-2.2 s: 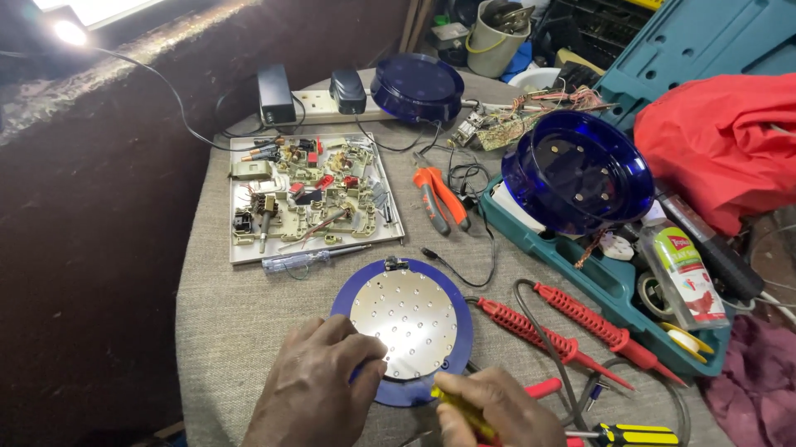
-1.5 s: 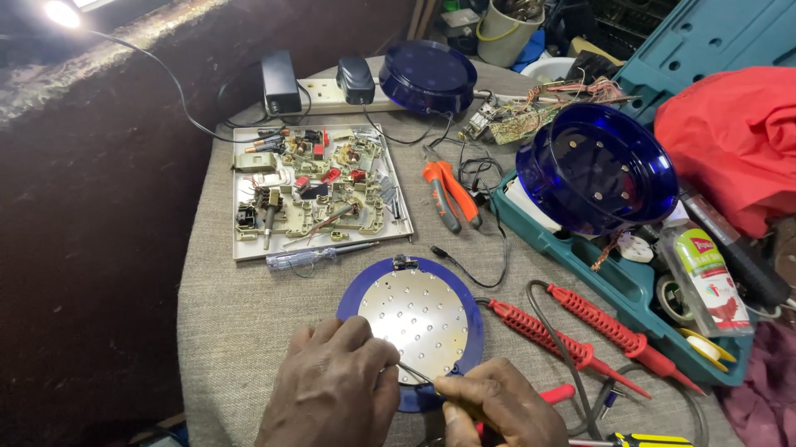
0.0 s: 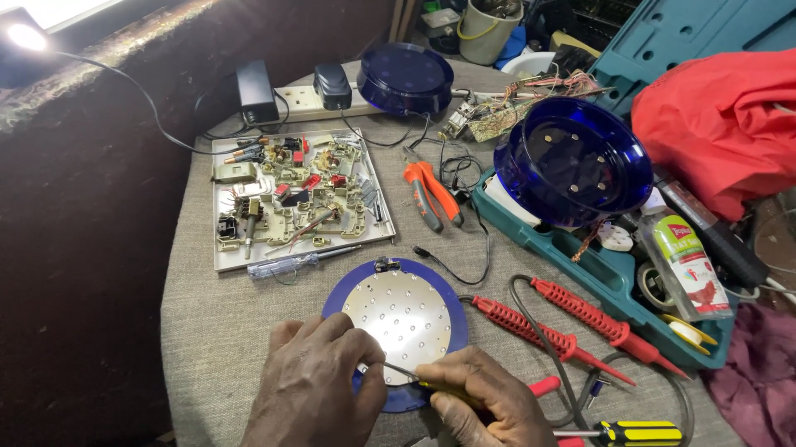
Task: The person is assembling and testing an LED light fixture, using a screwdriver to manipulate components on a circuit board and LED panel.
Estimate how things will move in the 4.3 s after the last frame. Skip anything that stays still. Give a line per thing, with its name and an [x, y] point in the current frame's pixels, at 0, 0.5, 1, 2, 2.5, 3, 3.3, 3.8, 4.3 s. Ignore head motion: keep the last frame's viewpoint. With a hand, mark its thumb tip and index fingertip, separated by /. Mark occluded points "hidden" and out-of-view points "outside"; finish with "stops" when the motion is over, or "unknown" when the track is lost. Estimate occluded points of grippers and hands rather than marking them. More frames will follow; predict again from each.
small screwdriver with translucent yellow handle: [435, 385] [431, 386] [433, 384] [434, 382] [435, 384] [439, 383] [439, 381] [445, 378] [451, 375]
right hand: [436, 399]/[417, 372] [439, 396]/[417, 369] [439, 398]/[418, 371] [442, 395]/[420, 368] [440, 393]/[422, 379] [440, 394]/[432, 368] [440, 398]/[428, 375] [445, 391]/[440, 361] [455, 387]/[454, 363]

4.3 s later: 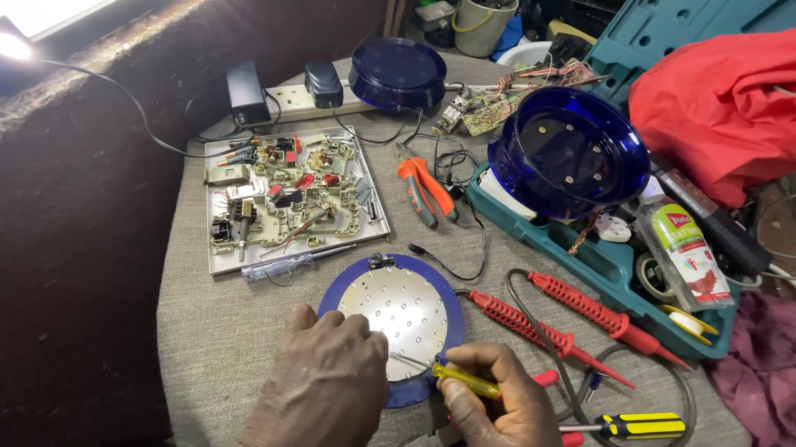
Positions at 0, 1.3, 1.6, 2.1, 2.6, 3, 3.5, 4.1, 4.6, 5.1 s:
small screwdriver with translucent yellow handle: [446, 372] [470, 363] [470, 362] [470, 362] [469, 362] [472, 363] [472, 363] [473, 363] [471, 364] [464, 368]
left hand: [380, 352]/[366, 374] [358, 279]/[354, 278] [364, 281]/[356, 284] [361, 281]/[355, 286] [373, 363]/[366, 365] [378, 362]/[366, 367] [379, 363]/[363, 370] [381, 362]/[366, 369] [381, 360]/[372, 363] [366, 378]/[361, 377]
right hand: [450, 384]/[449, 360] [474, 373]/[475, 353] [473, 373]/[475, 352] [471, 373]/[475, 352] [474, 374]/[478, 350] [476, 375]/[479, 352] [477, 375]/[482, 350] [476, 374]/[480, 353] [474, 375]/[479, 351] [465, 379]/[471, 357]

